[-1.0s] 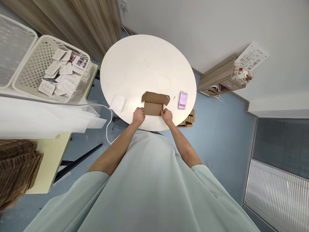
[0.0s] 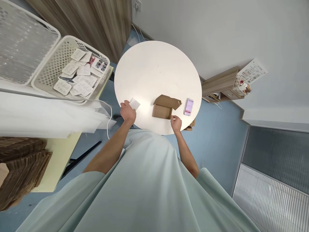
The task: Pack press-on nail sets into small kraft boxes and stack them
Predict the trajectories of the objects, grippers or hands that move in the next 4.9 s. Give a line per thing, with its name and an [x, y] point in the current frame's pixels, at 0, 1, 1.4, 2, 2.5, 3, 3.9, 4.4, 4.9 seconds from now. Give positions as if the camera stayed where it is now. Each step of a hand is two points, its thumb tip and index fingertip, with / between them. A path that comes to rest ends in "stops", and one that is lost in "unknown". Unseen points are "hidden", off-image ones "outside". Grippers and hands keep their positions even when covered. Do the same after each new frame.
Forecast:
small kraft cardboard box: [163, 110] [163, 109] [163, 109] [163, 109] [164, 109] [167, 108] [166, 113] [166, 115] [163, 117]
white foam-wrapped packet: [134, 104] [165, 118] [166, 113] [168, 112] [173, 113] [173, 113] hidden hidden hidden
left hand: [133, 110]/[129, 103] [159, 117]/[153, 111] [159, 114]/[158, 110] [157, 113]/[157, 108] [159, 101]/[154, 90] [161, 104]/[160, 95] [157, 117]/[158, 110] [156, 120]/[157, 116] [153, 125]/[155, 122]
right hand: [172, 115]/[170, 118] [165, 118]/[166, 119] [167, 113]/[166, 115] [167, 115]/[167, 116] [175, 105]/[177, 101] [176, 107]/[177, 102] [174, 120]/[173, 114] [172, 124]/[171, 120] [168, 128]/[167, 123]

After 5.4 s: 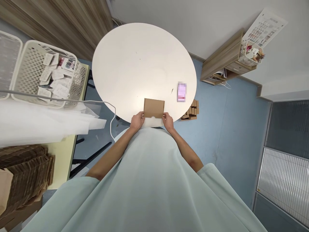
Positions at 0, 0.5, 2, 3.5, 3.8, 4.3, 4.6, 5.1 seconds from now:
small kraft cardboard box: [154, 108] [154, 107] [155, 109] [156, 110] [155, 109] [156, 122] [159, 130] [175, 143]
left hand: [144, 118]/[146, 112] [143, 116]/[144, 109] [145, 107]/[145, 106] [148, 110]/[145, 107] [148, 110]/[145, 107] [151, 127]/[148, 124] [151, 134]/[149, 129] [167, 143]/[165, 139]
right hand: [164, 117]/[162, 114] [164, 115]/[163, 111] [166, 108]/[165, 107] [164, 110]/[164, 107] [164, 110]/[164, 107] [164, 125]/[165, 125] [164, 134]/[168, 135] [179, 149]/[182, 149]

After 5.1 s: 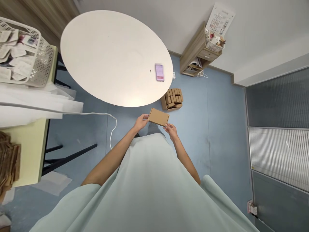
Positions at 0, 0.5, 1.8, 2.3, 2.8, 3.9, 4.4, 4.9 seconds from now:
small kraft cardboard box: [158, 117] [176, 111] [175, 92] [169, 92] [169, 92] [169, 92] hidden hidden
left hand: [150, 119]/[149, 116] [169, 113]/[167, 111] [173, 96]/[171, 97] [166, 96]/[165, 96] [175, 99]/[174, 99] [173, 88]/[173, 87] [136, 99]/[135, 94] [79, 96]/[80, 92]
right hand: [164, 123]/[167, 125] [180, 118]/[182, 119] [180, 94]/[179, 94] unknown

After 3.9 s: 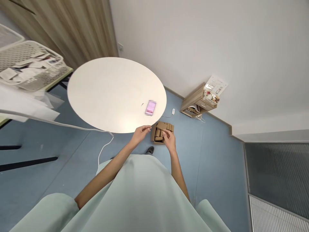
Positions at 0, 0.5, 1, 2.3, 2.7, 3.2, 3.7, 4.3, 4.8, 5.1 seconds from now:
card of press-on nails: hidden hidden hidden hidden [12, 70] [40, 68] [58, 72] [55, 77] [54, 70] [49, 68]
left hand: [151, 128]/[152, 127] [98, 131]/[104, 125] [37, 115]/[47, 110] [34, 83]/[32, 80] [16, 68]/[25, 71] [32, 59]/[47, 66] [41, 55]/[69, 65] [52, 65]/[71, 69] [34, 58]/[56, 63] [25, 54]/[52, 60]
right hand: [163, 132]/[162, 130] [113, 133]/[116, 132] [70, 113]/[76, 113] [37, 86]/[51, 92] [25, 81]/[38, 87] [44, 68]/[54, 77] [63, 77]/[71, 87] [51, 80]/[60, 86] [59, 76]/[65, 83] [54, 74]/[60, 83]

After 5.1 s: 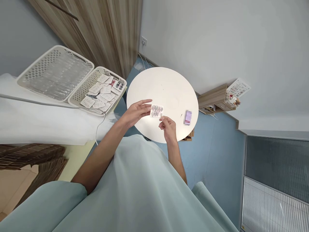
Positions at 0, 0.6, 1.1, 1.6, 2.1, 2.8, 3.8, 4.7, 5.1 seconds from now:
card of press-on nails: [157, 111] [153, 111] [156, 110] [159, 110] [155, 110] [156, 113] [159, 122] [139, 118] [139, 118]
left hand: [152, 107]/[153, 101] [155, 108]/[156, 102] [158, 108]/[155, 101] [157, 106]/[153, 100] [159, 110]/[153, 101] [157, 107]/[160, 109] [166, 123]/[159, 120] [130, 114]/[130, 111] [104, 100]/[106, 99]
right hand: [161, 117]/[160, 120] [158, 116]/[158, 118] [160, 115]/[160, 118] [165, 113]/[164, 117] [157, 116]/[157, 118] [158, 119]/[166, 103] [164, 123]/[165, 113] [139, 120]/[141, 110] [125, 107]/[123, 108]

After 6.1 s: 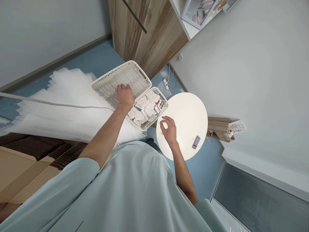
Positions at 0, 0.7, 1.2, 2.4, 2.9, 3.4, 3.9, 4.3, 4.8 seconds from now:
clear plastic nail case: hidden hidden hidden hidden [129, 96] [178, 132] [196, 151] [202, 158] [204, 161]
left hand: [141, 95]/[131, 88] [133, 88]/[127, 84] [132, 98]/[131, 91] [137, 100]/[122, 94] [136, 101]/[127, 89] [176, 138]/[179, 126] [196, 157]/[196, 141] [203, 162]/[202, 146] [202, 166]/[206, 150]
right hand: [162, 123]/[159, 124] [162, 125]/[159, 126] [160, 126]/[158, 127] [151, 127]/[149, 126] [154, 126]/[153, 127] [179, 138]/[180, 133] [197, 157]/[195, 149] [203, 167]/[201, 158] [204, 169]/[203, 161]

